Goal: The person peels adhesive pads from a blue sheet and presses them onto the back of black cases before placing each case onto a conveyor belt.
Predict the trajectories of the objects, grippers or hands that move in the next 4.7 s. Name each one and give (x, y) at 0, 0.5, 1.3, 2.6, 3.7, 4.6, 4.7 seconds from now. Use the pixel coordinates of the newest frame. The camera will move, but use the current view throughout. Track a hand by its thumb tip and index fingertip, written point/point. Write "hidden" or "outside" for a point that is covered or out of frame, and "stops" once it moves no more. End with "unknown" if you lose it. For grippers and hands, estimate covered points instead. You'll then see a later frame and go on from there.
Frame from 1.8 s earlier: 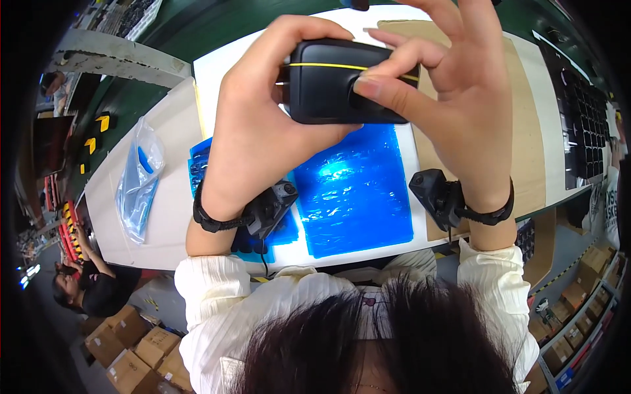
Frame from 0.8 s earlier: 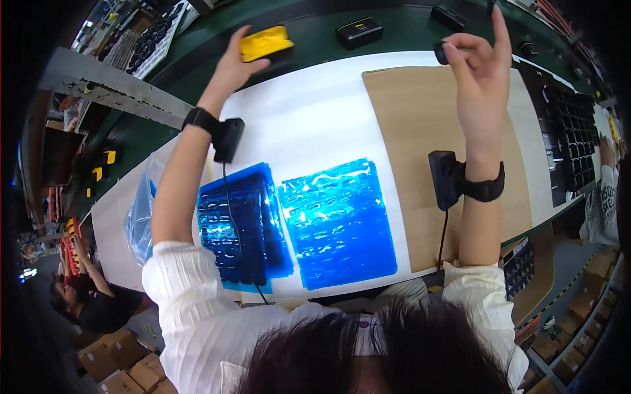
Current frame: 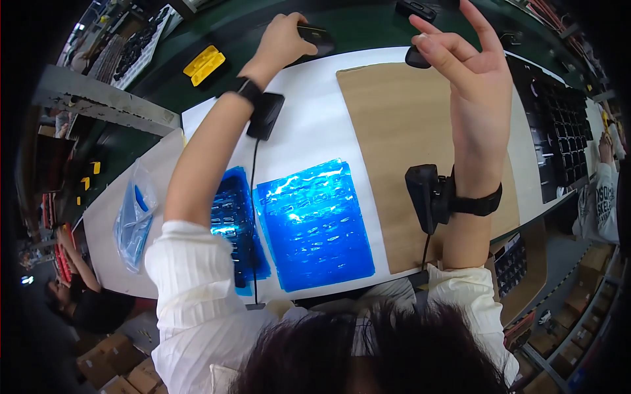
black case with yellow interior: (314, 41) (313, 120) (337, 113) (349, 90) (154, 102) stops
black case with yellow interior: (416, 10) (416, 10) (416, 10) (416, 10) (325, 16) (343, 91) (343, 92)
black adhesive pad: (418, 57) (351, 124) (349, 129) (332, 114) hidden hidden hidden
black adhesive pad: (428, 3) (390, 20) (388, 28) outside (439, 44) (368, 103) (364, 104)
left hand: (319, 51)/(304, 27) (342, 172)/(277, 34) (332, 170)/(264, 36) (318, 113)/(275, 38) (314, 23)/outside (352, 155)/(255, 13) (352, 157)/(255, 15)
right hand: (419, 37)/(450, 1) (361, 112)/(405, 17) (352, 115)/(414, 18) (341, 89)/(389, 17) (453, 39)/(448, 31) (389, 87)/(386, 92) (385, 88)/(384, 94)

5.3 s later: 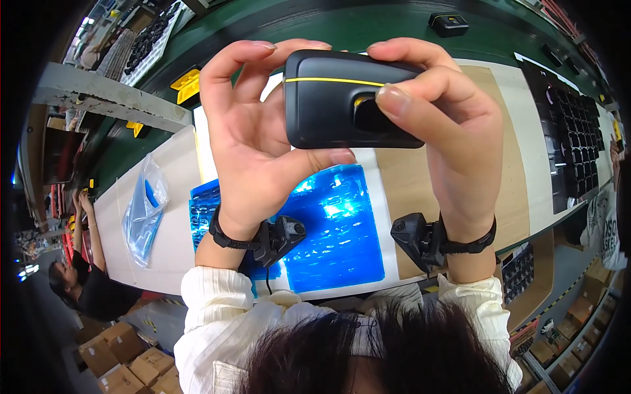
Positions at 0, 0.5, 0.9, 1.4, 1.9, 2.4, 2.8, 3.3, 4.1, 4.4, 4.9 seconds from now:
black case with yellow interior: (353, 100) (352, 95) (355, 99) (229, 52) hidden hidden hidden hidden hidden hidden hidden
black adhesive pad: (373, 115) (373, 107) (358, 113) hidden hidden hidden hidden hidden hidden hidden hidden
left hand: (360, 170)/(265, 29) (355, 161)/(256, 25) (344, 135)/(320, 41) (224, 66)/(208, 35) (248, 146)/(237, 117) (273, 257)/(266, 233) (306, 275)/(303, 241) (305, 277)/(305, 241) unknown
right hand: (391, 103)/(393, 109) (393, 75)/(370, 31) (382, 70)/(382, 16) (363, 180)/(357, 114) (355, 218)/(337, 180) unknown

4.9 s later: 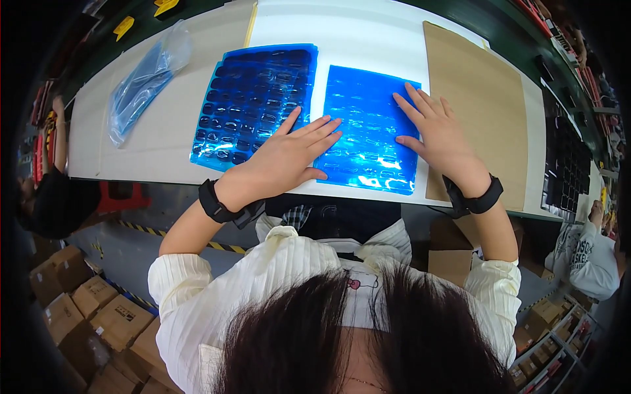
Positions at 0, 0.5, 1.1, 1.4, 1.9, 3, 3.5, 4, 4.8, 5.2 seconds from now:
black case with yellow interior: (462, 6) (462, 6) (462, 6) (462, 6) (462, 6) (462, 6) (462, 6) outside (439, 6) (446, 8)
blue sheet of black pads: (248, 107) (248, 107) (248, 103) (227, 60) (354, 88) (404, 68) (385, 87) (296, 89) stops
empty blue backing sheet: (370, 129) (365, 141) stops
black adhesive pad: hidden hidden hidden hidden hidden (391, 83) (441, 44) (482, 17) (465, 20) (454, 17)
black adhesive pad: hidden hidden hidden hidden hidden outside (475, 50) outside hidden hidden
right hand: (403, 138)/(398, 95) (377, 137)/(363, 85) (278, 124)/(250, 109) (300, 48)/(283, 30) (385, 93)/(389, 14) unknown

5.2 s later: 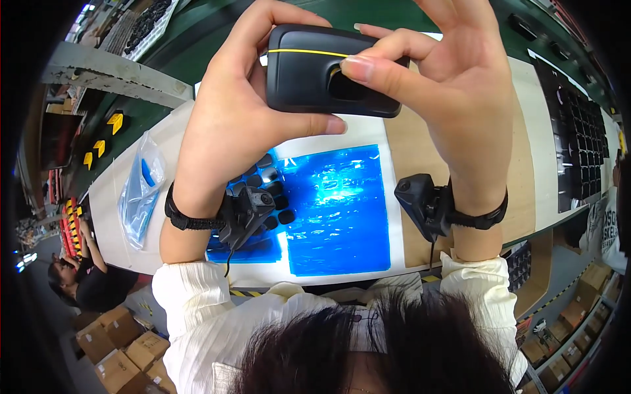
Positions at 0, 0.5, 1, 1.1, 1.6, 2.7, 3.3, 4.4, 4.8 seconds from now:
black case with yellow interior: (335, 72) (336, 58) (338, 40) (336, 39) (357, 34) (178, 48) stops
black case with yellow interior: outside outside outside outside outside outside (449, 13) (401, 18) (389, 28)
black adhesive pad: (347, 85) (346, 74) (351, 70) (350, 67) (365, 62) hidden hidden hidden hidden
black adhesive pad: hidden outside outside hidden hidden (488, 26) (441, 40) (405, 38) (391, 50)
left hand: (337, 130)/(323, 24) (342, 121)/(310, 8) (341, 67)/outside (342, 60)/outside (362, 57)/outside (378, 10)/outside (416, 97)/outside (403, 103)/outside (378, 82)/outside
right hand: (357, 88)/outside (345, 50)/outside (350, 30)/outside (357, 29)/outside (378, 16)/outside unknown

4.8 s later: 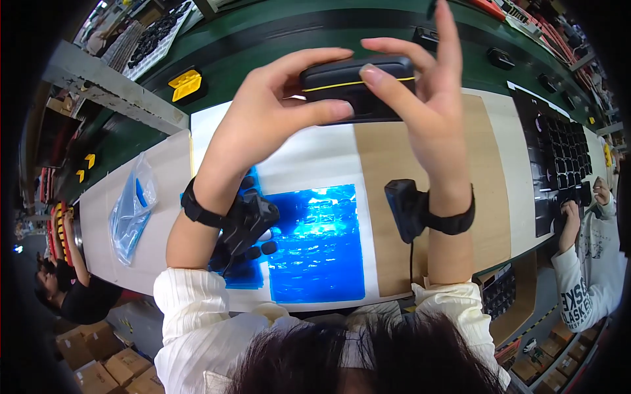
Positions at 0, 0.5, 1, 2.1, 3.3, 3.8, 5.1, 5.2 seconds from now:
black case with yellow interior: (359, 91) (269, 56) (132, 130) stops
black case with yellow interior: (426, 39) (426, 39) (426, 39) (318, 125) (333, 98) (312, 59) (245, 62) (245, 62)
black adhesive pad: (432, 10) (477, 63) hidden (314, 142) hidden hidden hidden hidden
left hand: (351, 133)/(340, 40) (263, 72)/(254, 37) (388, 36)/(383, 12) (307, 178)/(299, 84) (315, 134)/(293, 53) (107, 388)/outside (207, 136)/(205, 129) (201, 135)/(200, 130)
right hand: (380, 90)/(437, 4) (479, 53)/(483, 41) (504, 70)/(508, 59) (319, 128)/(330, 131) (343, 57)/(348, 43) (312, 32)/(325, 30) (354, 99)/(351, 94) (353, 103)/(350, 98)

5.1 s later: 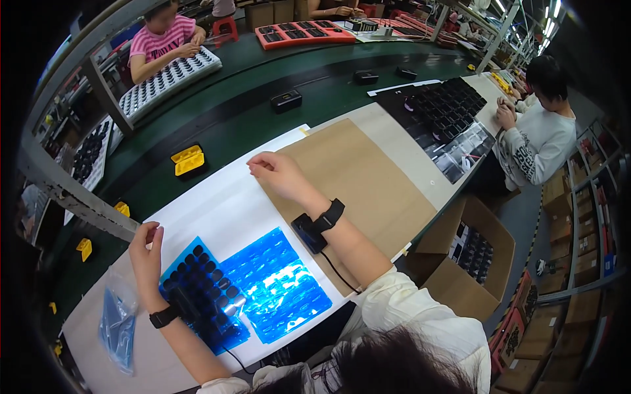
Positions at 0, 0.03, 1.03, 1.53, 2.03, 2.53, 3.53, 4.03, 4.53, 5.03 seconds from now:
blue sheet of black pads: (202, 288) (202, 288) (205, 288) (205, 291) (205, 291) (198, 293) (176, 284) (181, 278) (196, 290) (198, 309)
left hand: (163, 230)/(160, 226) (159, 231)/(156, 228) (194, 292)/(174, 270) (195, 296)/(172, 274) (199, 293)/(175, 273) (163, 268)/(139, 264) (149, 273)/(135, 269) (155, 285)/(152, 265) (158, 275)/(165, 262) (158, 284)/(163, 273)
right hand: (252, 168)/(250, 166) (253, 171)/(251, 169) (269, 184)/(267, 183) (268, 191)/(265, 189) (211, 238)/(205, 230) (181, 245)/(182, 226) (165, 259)/(165, 247) (178, 243)/(159, 208) (180, 271)/(160, 266) (186, 295)/(167, 291)

